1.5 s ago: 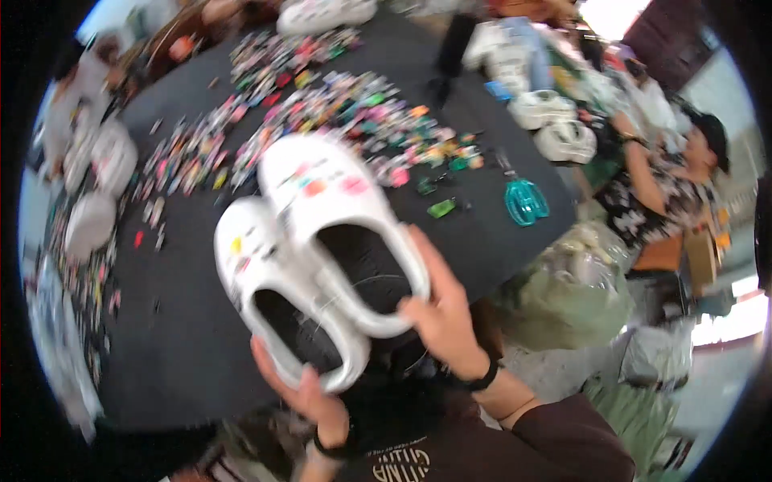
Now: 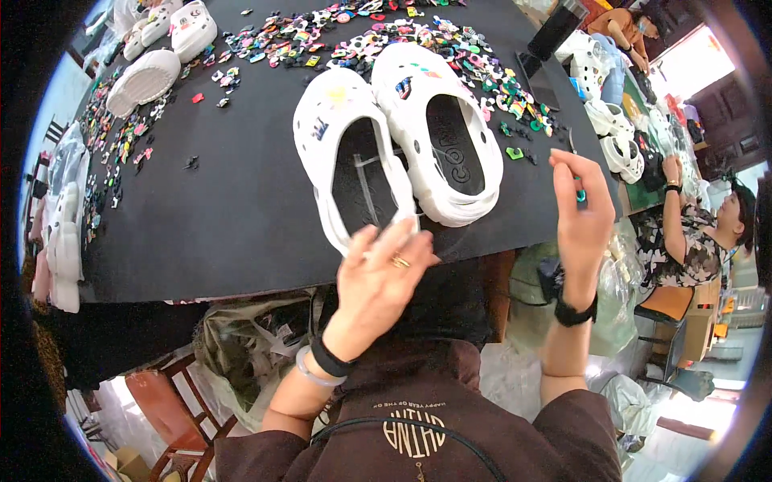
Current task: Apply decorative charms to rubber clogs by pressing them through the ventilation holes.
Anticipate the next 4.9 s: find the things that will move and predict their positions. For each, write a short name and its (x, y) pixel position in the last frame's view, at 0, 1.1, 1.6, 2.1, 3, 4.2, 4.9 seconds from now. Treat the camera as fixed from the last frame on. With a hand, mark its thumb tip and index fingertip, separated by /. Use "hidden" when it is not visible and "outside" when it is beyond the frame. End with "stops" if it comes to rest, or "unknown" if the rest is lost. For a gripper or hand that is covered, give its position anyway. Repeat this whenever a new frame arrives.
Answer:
white clog with pink flower charm: (439, 130) (439, 130) (439, 130) (439, 130) (439, 130) (427, 117) (429, 121)
teal-handled scissors: (579, 187) (522, 289) (475, 227) (481, 194) (573, 156) (554, 189) (554, 189)
thin clear plastic tie: (365, 187) (347, 159) (379, 150) (382, 157) (372, 134) (372, 134) (378, 134)
left hand: (428, 261)/(426, 250) (330, 187)/(330, 181) (362, 176)/(353, 168) (367, 175)/(362, 179) (413, 231)/(405, 224) (348, 215)/(311, 177) (354, 130)/(340, 123)
right hand: (561, 173)/(559, 160) (578, 286)/(486, 272) (478, 223)/(427, 211) (494, 154)/(440, 209) (559, 161)/(562, 132) (421, 205)/(408, 193) (429, 231)/(415, 224)

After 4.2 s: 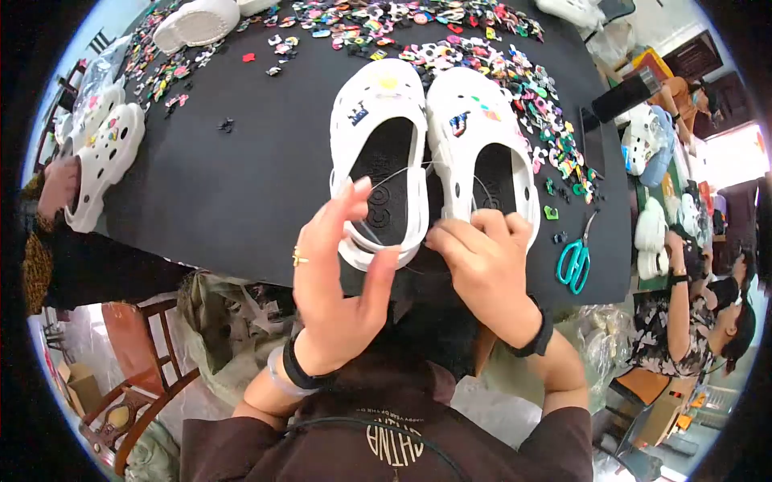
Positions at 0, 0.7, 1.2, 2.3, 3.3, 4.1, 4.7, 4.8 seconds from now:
white clog with pink flower charm: (482, 157) (484, 162) (491, 157) (502, 158) (488, 169) (481, 170) (512, 163) (513, 162)
white clog with yellow charm: (380, 159) (380, 159) (380, 159) (380, 159) (380, 159) (380, 159) (367, 142) (378, 143)
left hand: (380, 247)/(355, 201) (412, 158)/(398, 145) (470, 157)/(453, 166) (484, 151)/(474, 160) (433, 105)/(427, 106) (452, 114)/(453, 97) (456, 239)/(459, 187) (440, 247)/(453, 204)
right hand: (451, 247)/(442, 231) (449, 272)/(439, 263) (445, 271)/(442, 265) (464, 253)/(473, 249) (484, 266)/(483, 250) (469, 114)/(461, 94) (532, 112)/(540, 107) (534, 114)/(539, 110)

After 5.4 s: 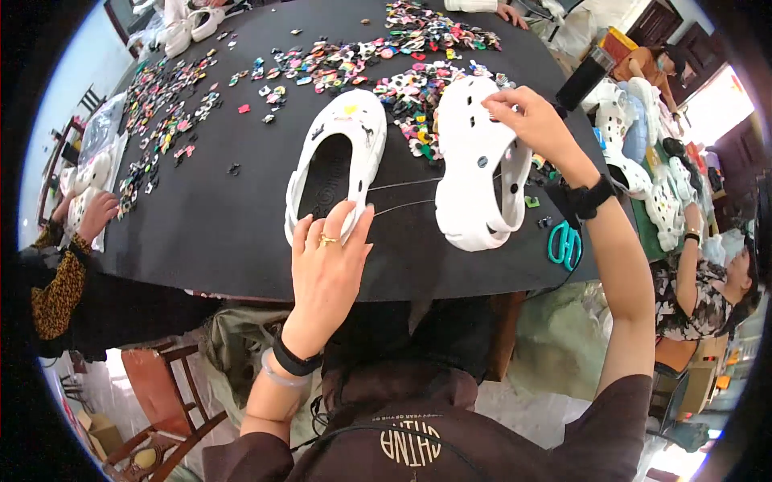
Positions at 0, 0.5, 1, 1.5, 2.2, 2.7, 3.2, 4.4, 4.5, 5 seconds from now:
white clog with pink flower charm: (480, 165) (452, 160) (458, 158) (506, 169) (536, 191) (471, 229) (460, 234) (442, 195) (457, 202) (456, 211)
thin clear plastic tie: hidden (465, 170) (480, 201) (588, 161) (661, 219) (555, 181) (474, 166) hidden hidden hidden
left hand: (365, 248)/(369, 225) (404, 244)/(403, 237) (435, 238)/(428, 215) (442, 244)/(439, 229) (473, 250)/(488, 235) (451, 278)/(466, 244) (486, 257)/(474, 244) (465, 240)/(453, 213) (473, 250)/(472, 219) (336, 251)/(327, 220)
right hand: (492, 108)/(489, 103) (446, 170)/(459, 166) (517, 170)/(510, 170) (711, 254)/(709, 221) (732, 268)/(743, 216) (564, 173)/(547, 158) (494, 185)/(489, 181) (524, 348)/(531, 341) (484, 360)/(489, 353) (497, 324)/(498, 317)

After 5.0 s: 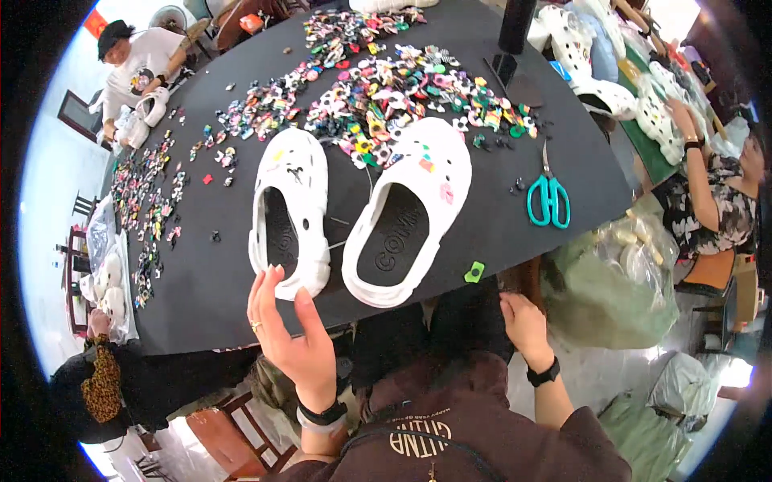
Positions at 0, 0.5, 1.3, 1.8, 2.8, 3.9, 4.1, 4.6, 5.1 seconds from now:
white clog with pink flower charm: (408, 211) (408, 211) (359, 216) (347, 227) (264, 324) (259, 311) stops
white clog with yellow charm: (289, 212) (289, 212) (285, 219) (278, 209) (280, 251) (283, 237) stops
round pink charm: hidden hidden hidden hidden hidden (356, 139) (367, 157) (357, 143) (357, 143)
left hand: (294, 293)/(274, 271) (260, 267)/(221, 255) (339, 256)/(323, 238) (321, 254)/(284, 230) (230, 288)/(243, 268) (267, 306)/(228, 287) (264, 303)/(227, 286) (259, 305)/(222, 286) (251, 303)/(231, 273)
right hand: (505, 301)/(505, 293) (463, 288)/(484, 241) (465, 150)/(463, 118) (419, 250)/(427, 215) (404, 234)/(395, 225) (359, 142)/(358, 139) (372, 117)/(365, 119) (387, 166)/(381, 165) (378, 151)/(371, 141)

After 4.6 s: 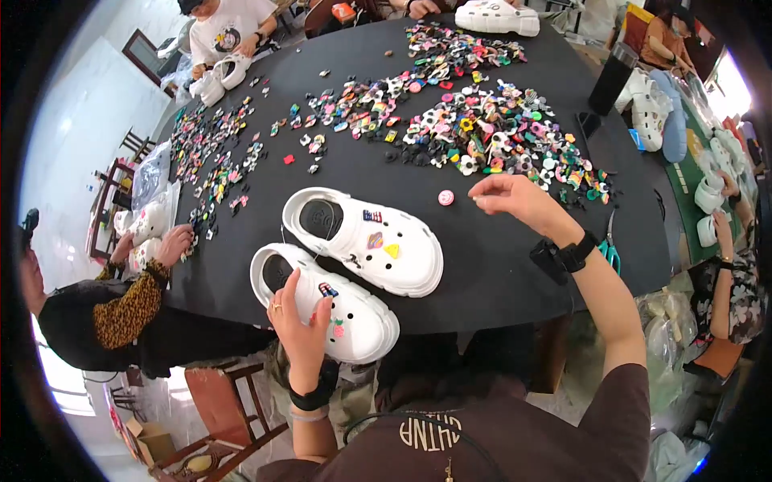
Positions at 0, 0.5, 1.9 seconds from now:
pink and white charm: hidden (471, 177) (478, 206)
left hand: (326, 299)/(294, 272) (321, 296)/(310, 263) (315, 272)/(315, 234)
right hand: (480, 201)/(473, 198) (472, 183)/(466, 171) (460, 321)/(457, 315)

